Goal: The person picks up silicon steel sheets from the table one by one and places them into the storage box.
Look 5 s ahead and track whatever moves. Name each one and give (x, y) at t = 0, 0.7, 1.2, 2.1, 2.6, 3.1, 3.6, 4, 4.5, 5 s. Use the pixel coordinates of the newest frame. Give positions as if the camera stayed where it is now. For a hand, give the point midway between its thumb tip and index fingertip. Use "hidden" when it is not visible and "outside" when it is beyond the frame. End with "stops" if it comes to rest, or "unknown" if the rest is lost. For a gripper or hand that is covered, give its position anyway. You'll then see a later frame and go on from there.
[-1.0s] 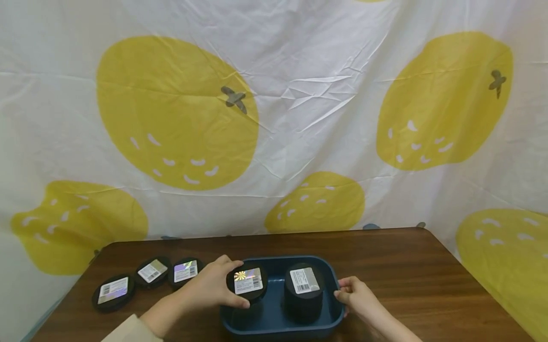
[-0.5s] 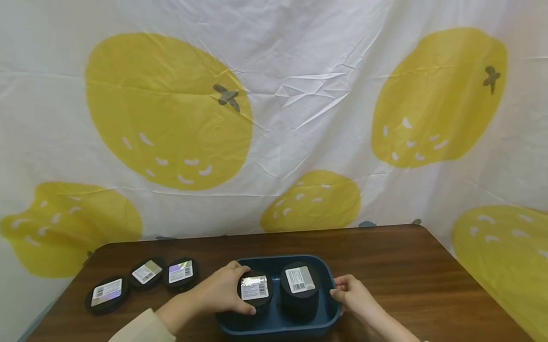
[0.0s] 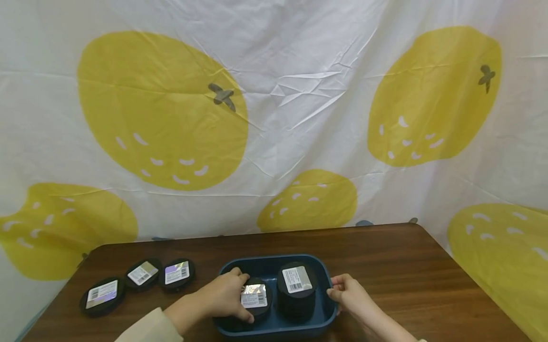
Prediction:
left hand: (249, 290) (248, 302) (247, 304) (252, 292) (254, 280) unknown

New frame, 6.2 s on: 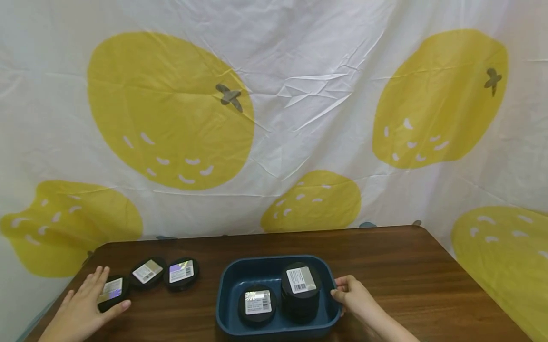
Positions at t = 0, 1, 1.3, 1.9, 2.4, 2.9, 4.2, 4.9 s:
round black disc with barcode label: (110, 292) (111, 289) (109, 290) (105, 291) (98, 293) (101, 296) (150, 284) (183, 272)
left hand: (126, 272) (118, 276) (117, 282) (111, 286) (105, 289) (108, 289) (156, 275) (190, 263)

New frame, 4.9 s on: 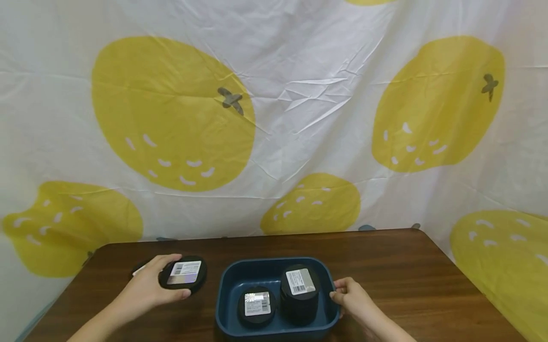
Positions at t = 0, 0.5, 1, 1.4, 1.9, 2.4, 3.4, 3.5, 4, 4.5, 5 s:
round black disc with barcode label: (183, 273) (214, 271) (239, 280) (250, 289) (254, 294) (256, 296) stops
left hand: (190, 264) (218, 263) (240, 271) (249, 280) (254, 284) (255, 289) (256, 291) (256, 291) (257, 283) unknown

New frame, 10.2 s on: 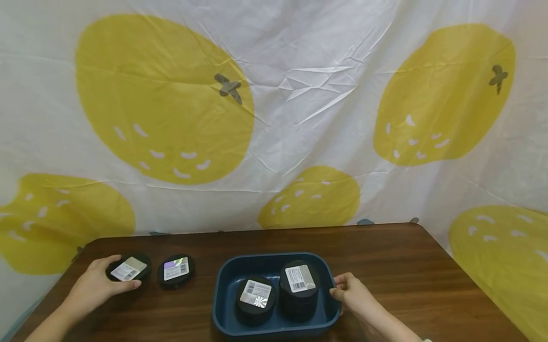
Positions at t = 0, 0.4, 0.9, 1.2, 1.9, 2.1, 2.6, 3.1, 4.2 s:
round black disc with barcode label: (129, 269) (142, 267) (175, 267) (189, 269) (225, 273) (234, 276) (247, 280) (252, 286) (256, 289)
left hand: (137, 260) (150, 259) (181, 259) (194, 260) (228, 264) (235, 267) (247, 271) (251, 276) (256, 280)

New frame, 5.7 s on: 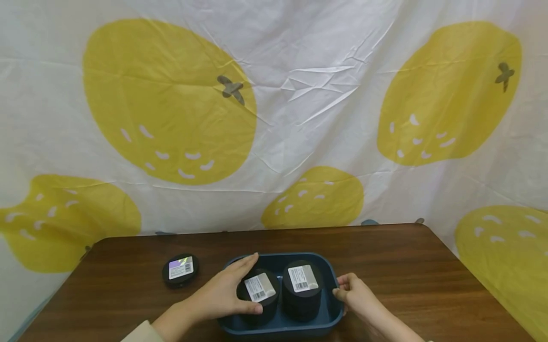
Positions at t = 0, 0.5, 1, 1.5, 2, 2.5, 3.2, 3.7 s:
left hand: (258, 272) (251, 279) (242, 281) (228, 282) (212, 282) (196, 275) (184, 266) (183, 261)

